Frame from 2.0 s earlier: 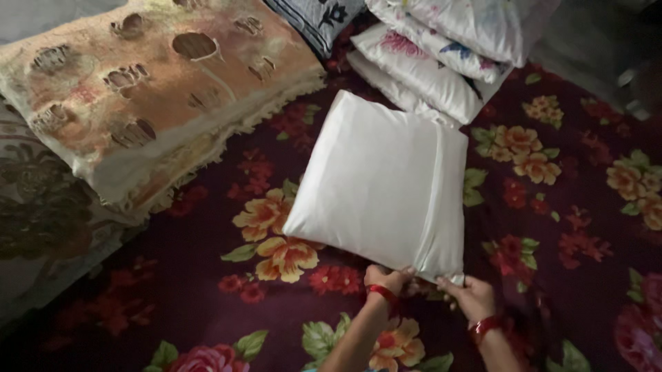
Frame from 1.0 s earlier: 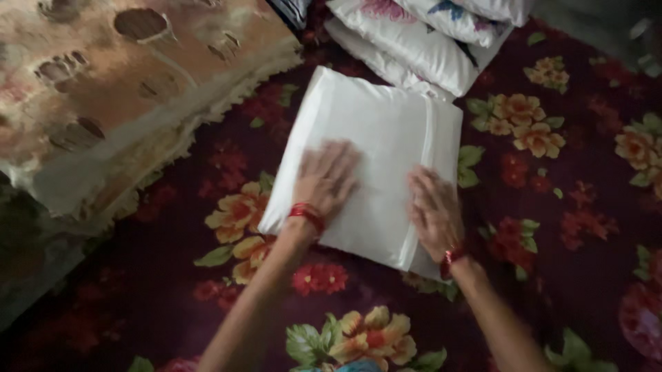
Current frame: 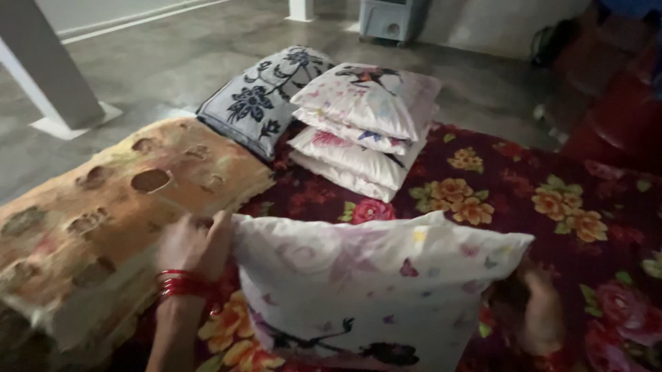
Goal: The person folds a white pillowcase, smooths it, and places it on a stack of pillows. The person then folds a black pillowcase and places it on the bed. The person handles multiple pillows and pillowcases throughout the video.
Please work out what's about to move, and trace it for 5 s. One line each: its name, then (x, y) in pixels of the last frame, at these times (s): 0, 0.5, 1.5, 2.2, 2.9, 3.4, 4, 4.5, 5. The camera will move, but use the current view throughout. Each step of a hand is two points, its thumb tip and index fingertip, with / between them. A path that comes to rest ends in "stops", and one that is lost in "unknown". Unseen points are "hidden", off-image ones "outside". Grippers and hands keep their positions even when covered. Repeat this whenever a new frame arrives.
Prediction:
white cushion with pink fairy print cover: (370, 291) (371, 309) (371, 350) (376, 341) (372, 339) (372, 335) (371, 339) (370, 336) (366, 335)
left hand: (225, 217)/(226, 239) (417, 241)/(419, 236) (440, 350)/(443, 347) (439, 336)/(435, 321) (442, 319)/(436, 308) (442, 317)/(437, 305) (439, 321)/(439, 300) (434, 325)/(423, 301) (444, 311)/(438, 301)
right hand: (527, 261)/(499, 264) (519, 267)/(503, 274) (462, 322)/(443, 300) (471, 327)/(464, 308) (473, 336)/(455, 299) (459, 333)/(452, 303) (460, 331)/(455, 300) (458, 328)/(461, 305) (484, 319)/(467, 292)

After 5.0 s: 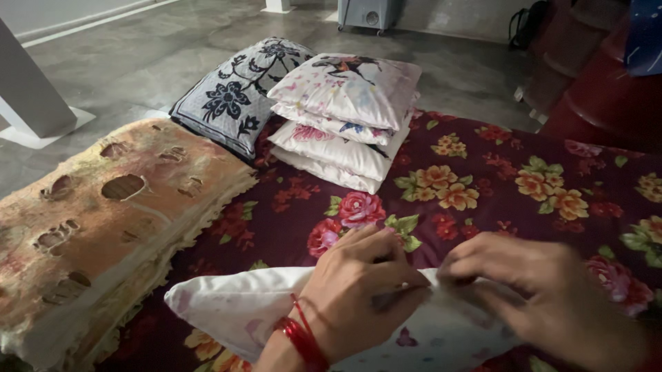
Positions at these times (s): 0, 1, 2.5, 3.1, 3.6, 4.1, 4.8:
white cushion with pink fairy print cover: (346, 325) (346, 318) (345, 287) (350, 292) (358, 270) (341, 290) (345, 303)
left hand: (423, 297)/(417, 288) (431, 287)/(431, 278) (366, 235)/(370, 217) (252, 230)/(253, 235) (303, 154)/(290, 157) (333, 274)/(336, 245) (355, 346)/(361, 311)
right hand: (465, 302)/(448, 276) (456, 295)/(449, 270) (415, 214)/(421, 215) (427, 224)/(427, 220) (421, 172)/(420, 167) (351, 274)/(352, 248) (327, 242)/(335, 230)

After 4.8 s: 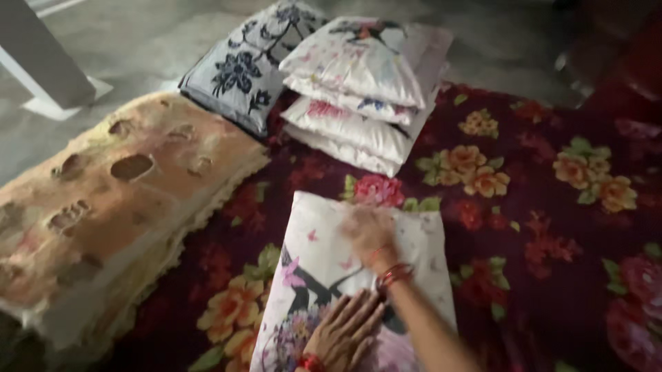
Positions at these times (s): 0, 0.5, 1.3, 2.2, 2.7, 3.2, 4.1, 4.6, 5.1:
white cushion with pink fairy print cover: (360, 295) (365, 300) (350, 294) (360, 300) (361, 289) (357, 288) (364, 291) (368, 305) (356, 312)
left hand: (370, 341)/(377, 305) (368, 275)/(360, 244) (326, 264)/(314, 242) (319, 276)/(300, 252) (318, 278)/(301, 253) (311, 275)/(298, 251) (294, 303)/(292, 273) (293, 311)/(294, 280) (291, 309)/(292, 279)
right hand: (344, 229)/(352, 216) (423, 258)/(420, 238) (401, 262)/(418, 241) (355, 297)/(359, 266) (387, 239)/(394, 218) (387, 291)/(390, 274) (303, 223)/(306, 200) (450, 251)/(455, 234) (319, 361)/(328, 315)

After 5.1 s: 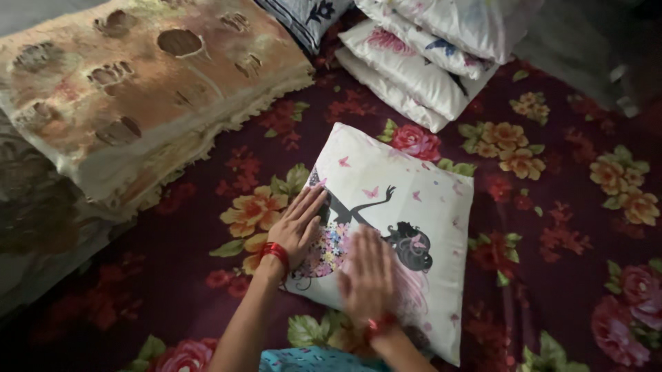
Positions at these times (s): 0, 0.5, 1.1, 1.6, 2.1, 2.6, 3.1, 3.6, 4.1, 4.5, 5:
white cushion with pink fairy print cover: (381, 238) (386, 238) (382, 218) (377, 231) (449, 201) (440, 219) (433, 213) (426, 218) (443, 215) (426, 216) (450, 215)
left hand: (316, 220)/(323, 193) (321, 217)/(327, 190) (403, 192)/(408, 166) (348, 181)/(339, 156) (324, 154)/(310, 173) (396, 154)/(397, 163) (418, 160)/(410, 139) (379, 193)/(373, 163) (441, 182)/(416, 134) (414, 213)/(410, 178) (445, 139)/(426, 96)
right hand: (336, 269)/(355, 233) (463, 256)/(476, 236) (405, 189)/(412, 164) (436, 223)/(454, 204) (491, 138)/(516, 112) (443, 199)/(459, 171) (456, 171)/(459, 152) (500, 250)/(505, 229) (483, 190)/(511, 165) (528, 165)/(564, 139) (545, 157)/(587, 128)

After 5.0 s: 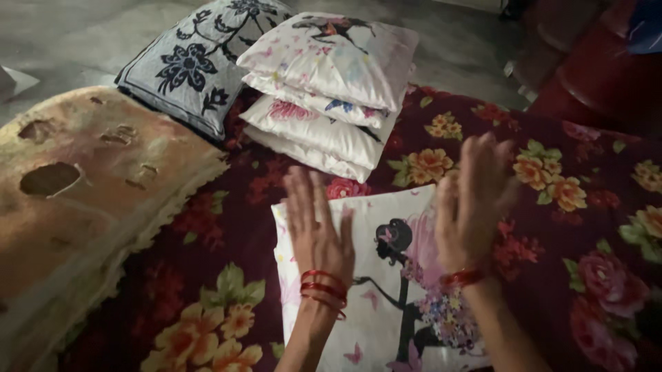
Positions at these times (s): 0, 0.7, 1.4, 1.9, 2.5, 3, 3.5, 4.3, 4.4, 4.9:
white cushion with pink fairy print cover: (378, 289) (378, 279) (365, 281) (373, 282) (370, 290) (375, 279) stops
left hand: (347, 208)/(312, 173) (362, 232)/(356, 201) (311, 273)/(293, 246) (357, 295)/(349, 265) (305, 311)/(286, 288) (358, 284)/(353, 255) (323, 296)/(305, 265) (351, 241)/(344, 215) (347, 232)/(337, 206) (323, 213)/(298, 199)
right hand: (451, 189)/(474, 154) (368, 233)/(368, 205) (450, 285)/(453, 263) (364, 292)/(365, 263) (483, 314)/(477, 298) (362, 289)/(361, 258) (402, 276)/(413, 252) (356, 245)/(354, 218) (358, 231)/(355, 207) (406, 205)/(419, 193)

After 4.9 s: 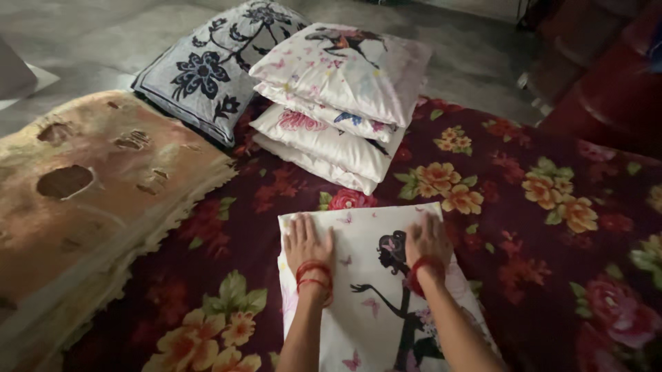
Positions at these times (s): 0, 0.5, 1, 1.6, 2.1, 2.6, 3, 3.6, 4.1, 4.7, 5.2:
white cushion with pink fairy print cover: (381, 300) (373, 293) (368, 259) (356, 327) (349, 340) (353, 336) (349, 334) (351, 345) (360, 344) (351, 347) (351, 354)
left hand: (330, 228)/(306, 213) (297, 294)/(271, 280) (256, 261)/(284, 258) (209, 228)/(244, 224) (349, 305)/(335, 269) (339, 305)/(321, 269) (355, 266)/(345, 239) (329, 254)/(311, 230) (343, 336)/(325, 298) (342, 338)/(322, 299) (335, 344)/(324, 303)
right hand: (413, 223)/(426, 212) (448, 287)/(461, 283) (495, 258)/(468, 248) (469, 244)/(448, 237) (360, 296)/(362, 266) (437, 297)/(444, 279) (361, 279)/(364, 252) (439, 276)/(439, 257) (367, 352)/(378, 312) (455, 355)/(461, 328) (377, 341)/(372, 308)

